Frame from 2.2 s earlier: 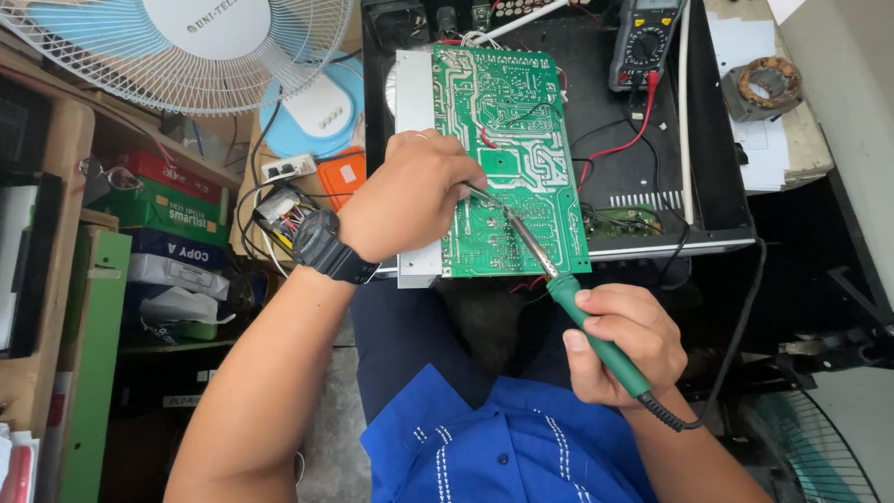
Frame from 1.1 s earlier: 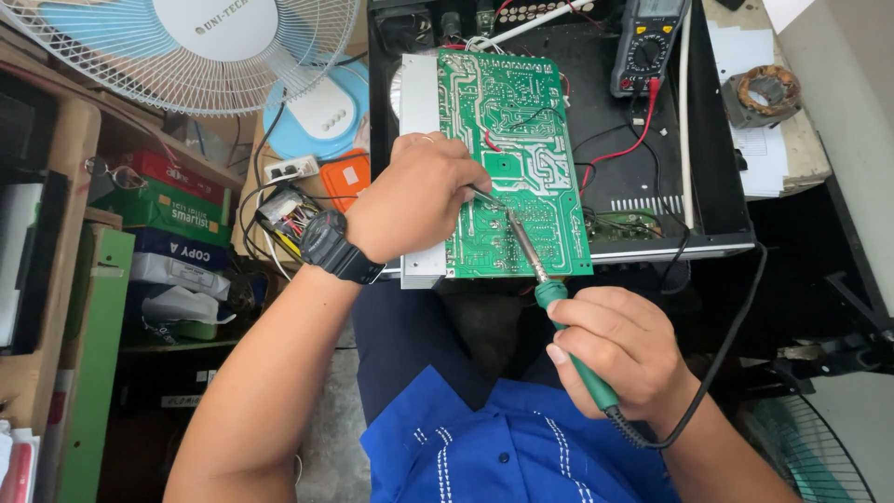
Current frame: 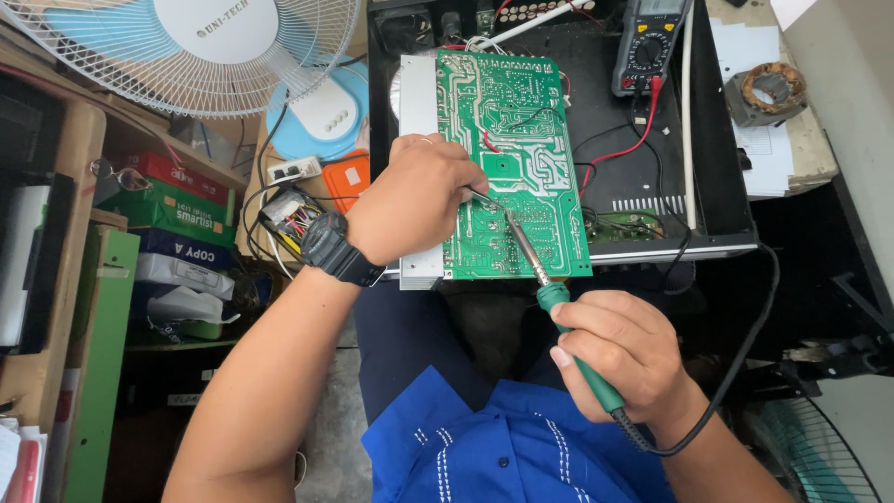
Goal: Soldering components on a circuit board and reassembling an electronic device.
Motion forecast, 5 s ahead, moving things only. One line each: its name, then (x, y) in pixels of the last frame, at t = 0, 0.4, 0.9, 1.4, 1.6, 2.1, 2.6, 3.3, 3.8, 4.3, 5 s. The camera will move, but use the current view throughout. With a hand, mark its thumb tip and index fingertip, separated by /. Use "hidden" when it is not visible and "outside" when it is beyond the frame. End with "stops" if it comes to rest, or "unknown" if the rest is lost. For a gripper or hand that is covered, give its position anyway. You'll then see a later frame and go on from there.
green-handled soldering iron: (563, 317) (584, 310) (586, 311) (588, 308) (608, 300) (649, 276) (646, 265) (642, 264) (634, 265) (630, 265) (626, 264)
right hand: (563, 341)/(566, 342) (580, 334)/(591, 328) (583, 332)/(591, 330) (584, 333)/(594, 326) (608, 328)/(623, 315) (668, 304)/(696, 285) (668, 287)/(691, 266) (665, 283)/(684, 261) (660, 284)/(676, 263) (654, 282)/(671, 261) (650, 280)/(668, 261)

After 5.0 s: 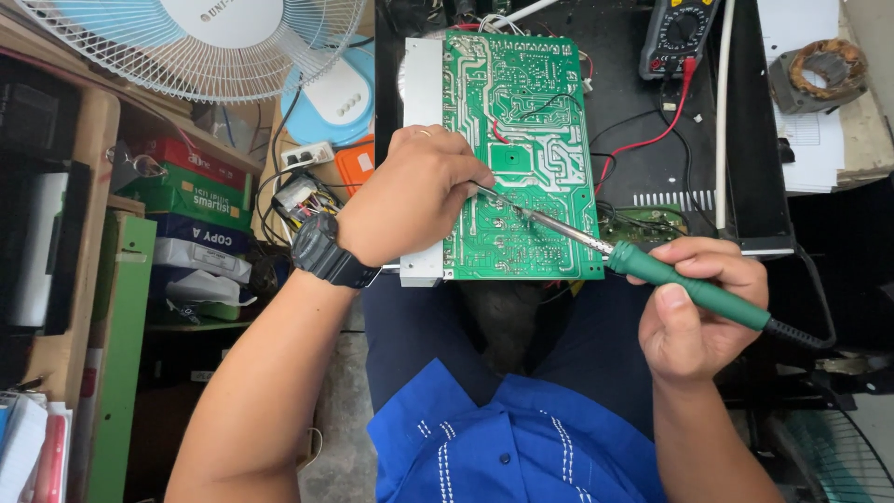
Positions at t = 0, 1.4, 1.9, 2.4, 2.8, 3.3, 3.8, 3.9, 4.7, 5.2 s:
green-handled soldering iron: (644, 268) (638, 274) (679, 263) (683, 258) (679, 257) (680, 255) (675, 255) (674, 254) (657, 253) (650, 252)
right hand: (669, 287)/(691, 267) (654, 291)/(681, 279) (716, 275)/(732, 262) (721, 269)/(736, 258) (718, 266)/(732, 255) (717, 264)/(731, 253) (713, 265)/(726, 255) (711, 263)/(725, 252) (691, 264)/(705, 251) (683, 261)/(698, 248)

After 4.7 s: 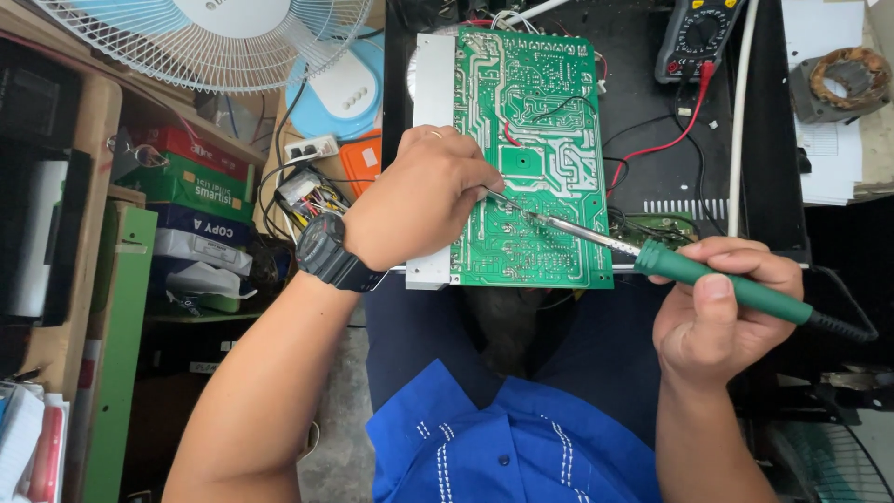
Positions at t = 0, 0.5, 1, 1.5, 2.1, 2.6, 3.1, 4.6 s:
green-handled soldering iron: (673, 265) (666, 264) (662, 268) (655, 278) (651, 278) (655, 276) (682, 268) (676, 259)
left hand: (467, 184)/(500, 196) (466, 183)/(500, 197) (466, 183)/(499, 196) (468, 181)/(500, 196) (468, 182)/(500, 196) (471, 183)/(498, 196) (472, 184)/(501, 196) (488, 164)/(509, 178)
right hand: (708, 279)/(723, 265) (701, 275)/(716, 262) (697, 279)/(711, 268) (687, 296)/(706, 282) (684, 297)/(701, 283) (686, 292)/(701, 279) (723, 280)/(735, 271) (716, 269)/(727, 258)

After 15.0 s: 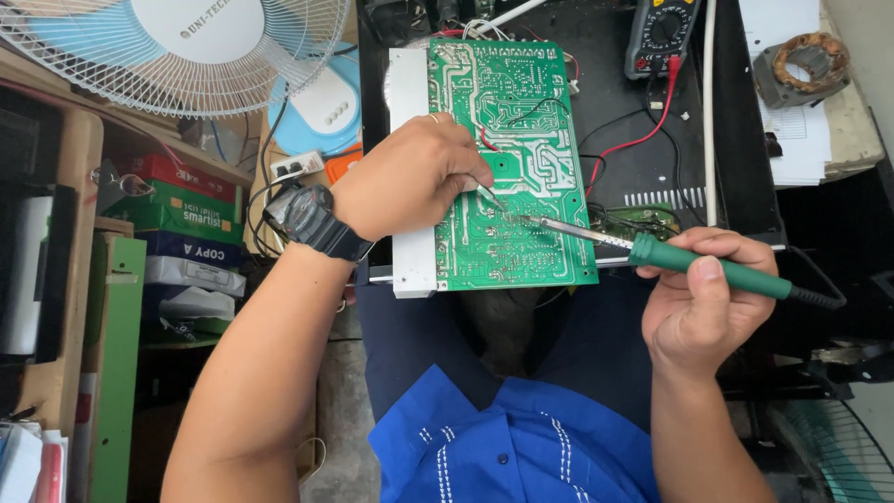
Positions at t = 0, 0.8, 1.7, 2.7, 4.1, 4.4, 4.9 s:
green-handled soldering iron: (661, 254) (657, 246) (644, 258) (633, 277) stops
left hand: (472, 176)/(490, 185) (471, 175)/(491, 185) (473, 176)/(491, 186) (473, 176)/(490, 188) (455, 182)/(487, 190) stops
right hand: (700, 262)/(706, 250) (697, 251)/(700, 240) (681, 266)/(691, 257) (658, 298)/(677, 283) (659, 291)/(676, 274) stops

